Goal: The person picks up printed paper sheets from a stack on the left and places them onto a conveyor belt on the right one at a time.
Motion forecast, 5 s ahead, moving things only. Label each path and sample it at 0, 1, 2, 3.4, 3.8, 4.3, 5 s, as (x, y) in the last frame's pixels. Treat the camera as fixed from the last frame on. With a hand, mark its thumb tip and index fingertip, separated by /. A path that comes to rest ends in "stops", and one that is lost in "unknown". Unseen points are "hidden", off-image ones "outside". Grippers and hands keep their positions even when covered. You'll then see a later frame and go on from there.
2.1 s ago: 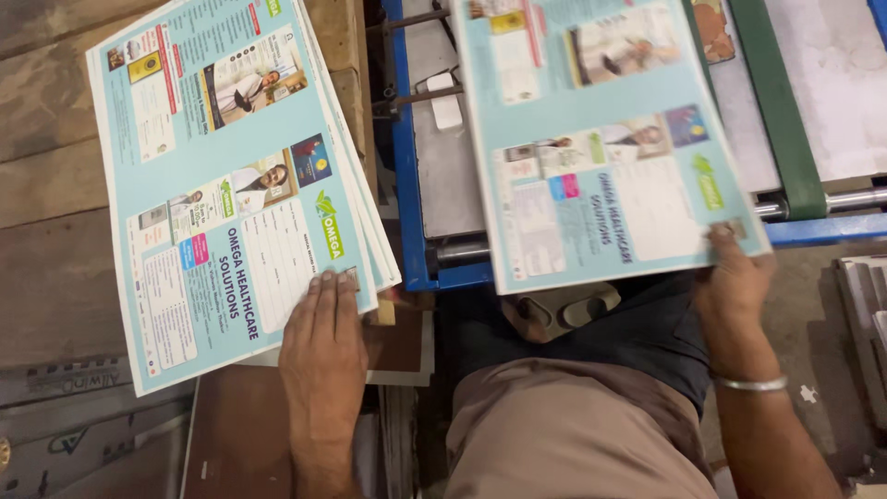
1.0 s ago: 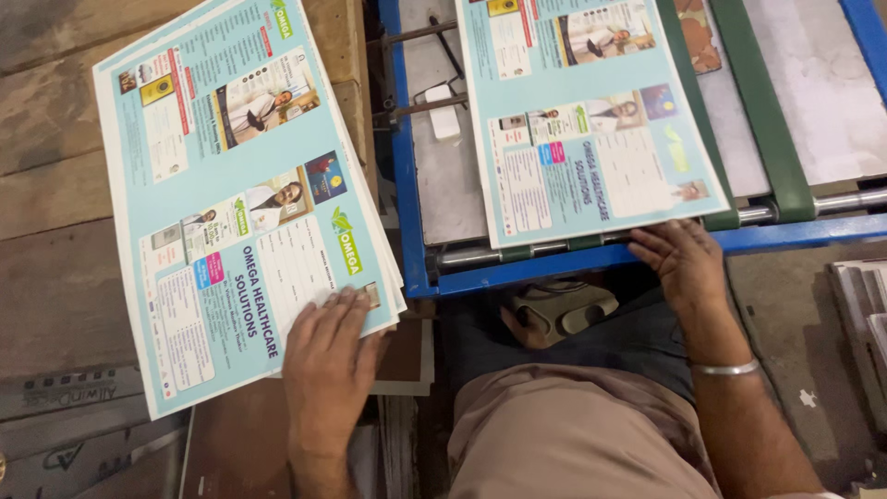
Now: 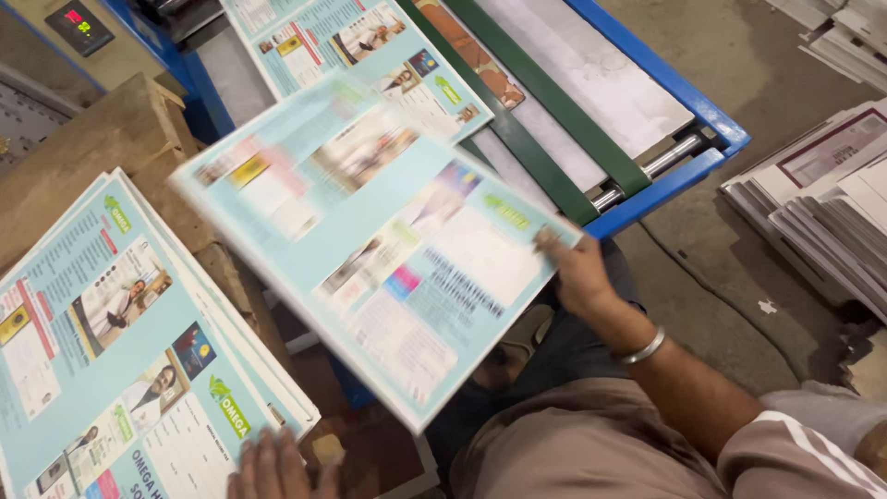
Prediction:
light blue printed sheet: (381, 238) (441, 165) (371, 118) hidden hidden hidden hidden
light blue printed sheet: (118, 367) (118, 367) (261, 282) (403, 158) (352, 152) stops
light blue printed sheet: hidden hidden (29, 449) (29, 449) (78, 421) (315, 263) (438, 212)
left hand: (328, 448)/(279, 431) (296, 452)/(261, 438) (422, 402)/(369, 370) (276, 455)/(255, 427) (247, 459)/(230, 423) (360, 404)/(285, 376) (286, 419)/(256, 406)
right hand: (542, 236)/(537, 238) (558, 204)/(562, 193) (439, 299)/(433, 286) (529, 188)/(528, 181) (495, 256)/(483, 246) (498, 248)/(497, 239) (597, 261)/(598, 250)

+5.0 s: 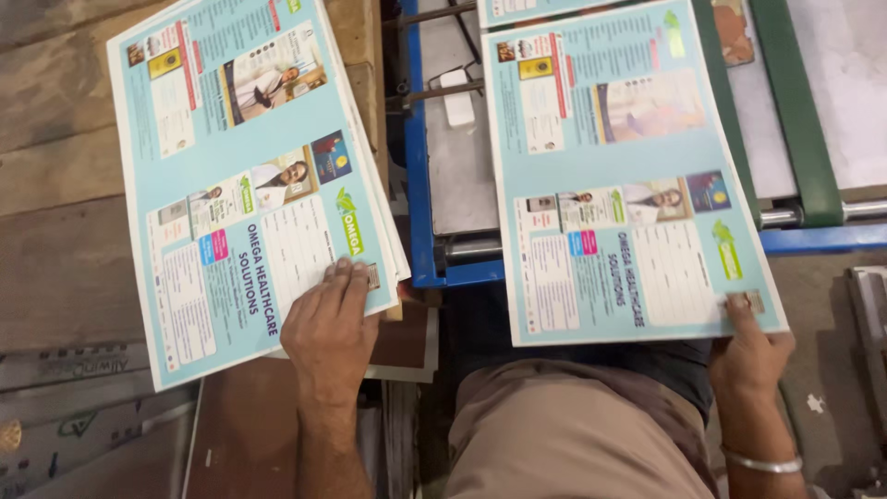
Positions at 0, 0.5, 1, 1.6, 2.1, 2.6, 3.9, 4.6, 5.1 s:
light blue printed sheet: (624, 166) (616, 96) (602, 25) (602, 25) (602, 25) hidden hidden hidden hidden
light blue printed sheet: (243, 173) (243, 173) (300, 183) (611, 126) (625, 181) (614, 102) outside outside hidden
light blue printed sheet: hidden hidden (241, 174) (241, 174) (241, 174) (241, 174) (685, 144) (634, 131) (643, 28)
left hand: (375, 292)/(358, 267) (379, 313)/(364, 272) (417, 296)/(410, 258) (375, 305)/(357, 264) (364, 286)/(351, 268) (375, 310)/(363, 275) (360, 292)/(356, 265) (362, 289)/(361, 259) (366, 297)/(356, 263)
right hand: (734, 296)/(740, 284) (696, 212)/(687, 202) (577, 291)/(553, 267) (722, 221)/(738, 207) (727, 308)/(734, 296) (702, 212)/(698, 205) (743, 248)/(753, 234) (705, 241)/(712, 229) (682, 205)/(666, 202)

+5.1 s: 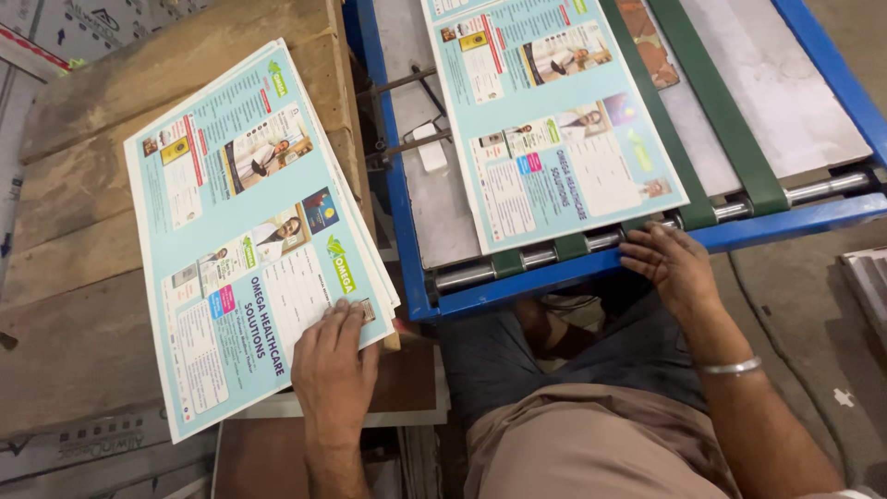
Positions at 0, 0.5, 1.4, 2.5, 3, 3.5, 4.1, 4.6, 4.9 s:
light blue printed sheet: (252, 236) (360, 216) (600, 215) (524, 27) (524, 27) (524, 27) (524, 27) hidden hidden
light blue printed sheet: hidden (272, 223) (272, 223) (315, 209) (453, 188) (598, 173) (575, 143) (538, 72) (538, 72)
light blue printed sheet: hidden hidden hidden hidden (257, 202) (257, 202) (257, 202) (241, 225) (324, 228)
left hand: (369, 340)/(357, 309) (464, 328)/(457, 285) (380, 326)/(369, 298) (368, 335)/(353, 293) (492, 360)/(465, 307) (369, 335)/(364, 306) (370, 333)/(357, 310) (337, 350)/(338, 315) (469, 339)/(454, 297)
right hand: (659, 229)/(645, 228) (544, 329)/(521, 302) (723, 324)/(728, 308) (648, 266)/(631, 259) (537, 276)/(528, 263) (716, 272)/(722, 259) (684, 220)/(691, 208) (640, 250)/(623, 241) (535, 325)/(510, 302)

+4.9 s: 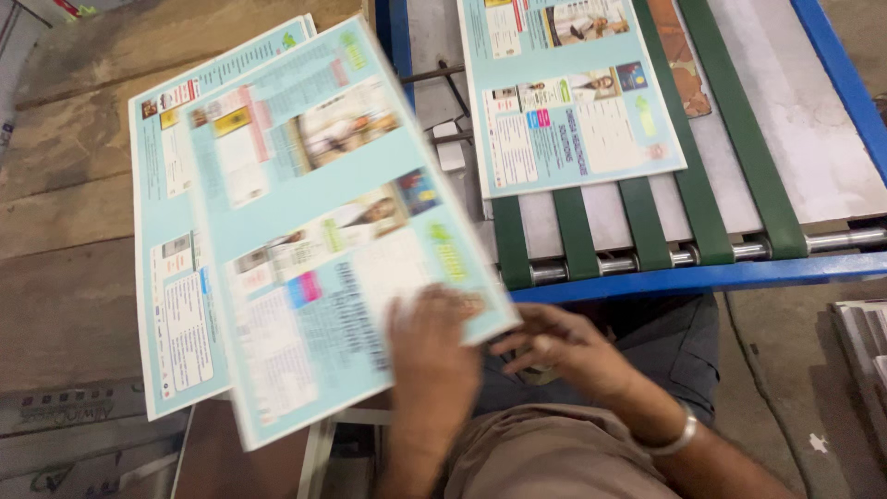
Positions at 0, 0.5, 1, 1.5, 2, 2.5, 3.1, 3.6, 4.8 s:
light blue printed sheet: (340, 229) (546, 176) (605, 201) (589, 138) (592, 69) (592, 69) (592, 69) (592, 69) hidden
light blue printed sheet: (173, 236) (173, 236) (173, 236) (173, 236) (242, 215) (486, 175) (618, 211) (598, 154) (566, 25)
light blue printed sheet: hidden hidden hidden hidden (262, 205) (262, 205) (262, 205) (262, 205) (551, 180)
left hand: (467, 345)/(455, 300) (402, 330)/(369, 287) (375, 319)/(365, 295) (383, 325)/(372, 297) (306, 326)/(301, 289) (480, 347)/(440, 291) (370, 315)/(363, 291) (380, 327)/(368, 294) (402, 331)/(368, 295)
right hand: (534, 336)/(510, 310) (695, 257)/(690, 253) (724, 321)/(731, 305) (696, 225)/(698, 216) (621, 281)/(603, 267) (612, 276)/(614, 257) (710, 336)/(721, 323) (681, 243)/(689, 232) (669, 256)/(663, 253)

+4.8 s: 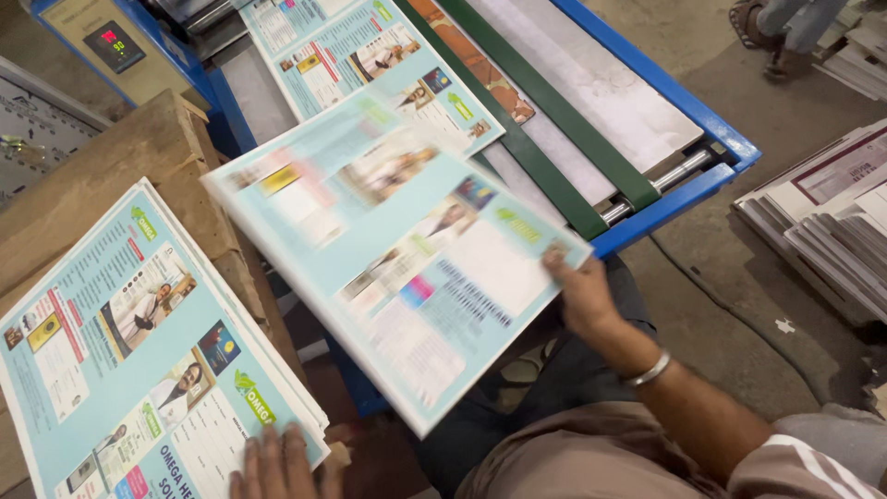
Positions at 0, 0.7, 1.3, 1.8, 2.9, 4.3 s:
light blue printed sheet: (402, 249) (436, 241) (328, 154) (328, 154) (328, 154) hidden
light blue printed sheet: (139, 367) (139, 367) (139, 367) (201, 336) (476, 222) (407, 126)
light blue printed sheet: hidden hidden hidden outside outside (321, 278)
left hand: (339, 446)/(288, 427) (299, 445)/(270, 426) (300, 458)/(275, 435) (398, 404)/(370, 376) (285, 440)/(264, 423) (407, 418)/(353, 384)
right hand: (548, 255)/(544, 253) (599, 278)/(600, 268) (549, 245)/(536, 240) (445, 378)/(413, 370) (608, 275)/(611, 265) (497, 284)/(500, 276)

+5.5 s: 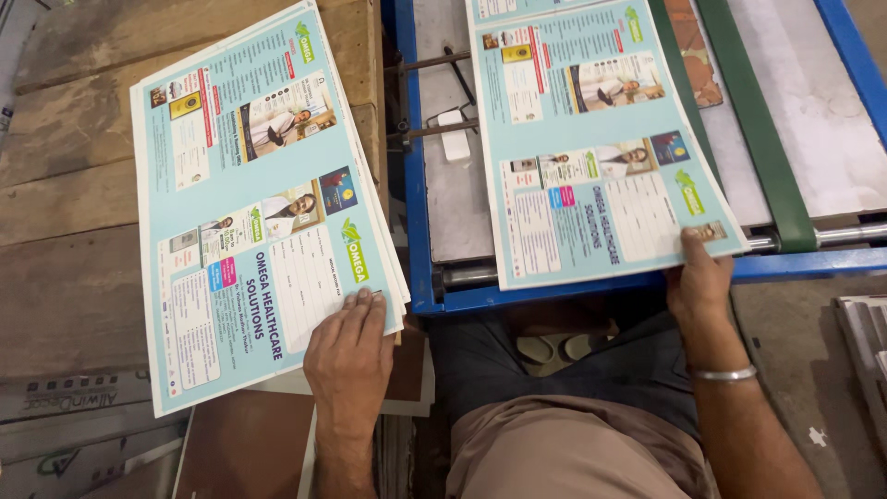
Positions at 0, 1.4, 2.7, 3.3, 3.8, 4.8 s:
light blue printed sheet: (599, 139) (538, 43) hidden hidden hidden hidden
light blue printed sheet: (261, 201) (608, 188) (592, 70) (592, 70) (592, 70) hidden
light blue printed sheet: hidden (251, 202) (251, 205) (511, 177) (618, 202) (581, 88)
left hand: (390, 325)/(378, 298) (377, 294)/(373, 277) (323, 329)/(315, 288) (398, 325)/(363, 284) (368, 314)/(364, 290) (320, 320)/(322, 286)
right hand: (685, 231)/(690, 219) (727, 294)/(738, 275) (609, 275)/(590, 259) (664, 247)/(662, 236) (733, 322)/(742, 304) (642, 257)/(627, 246)

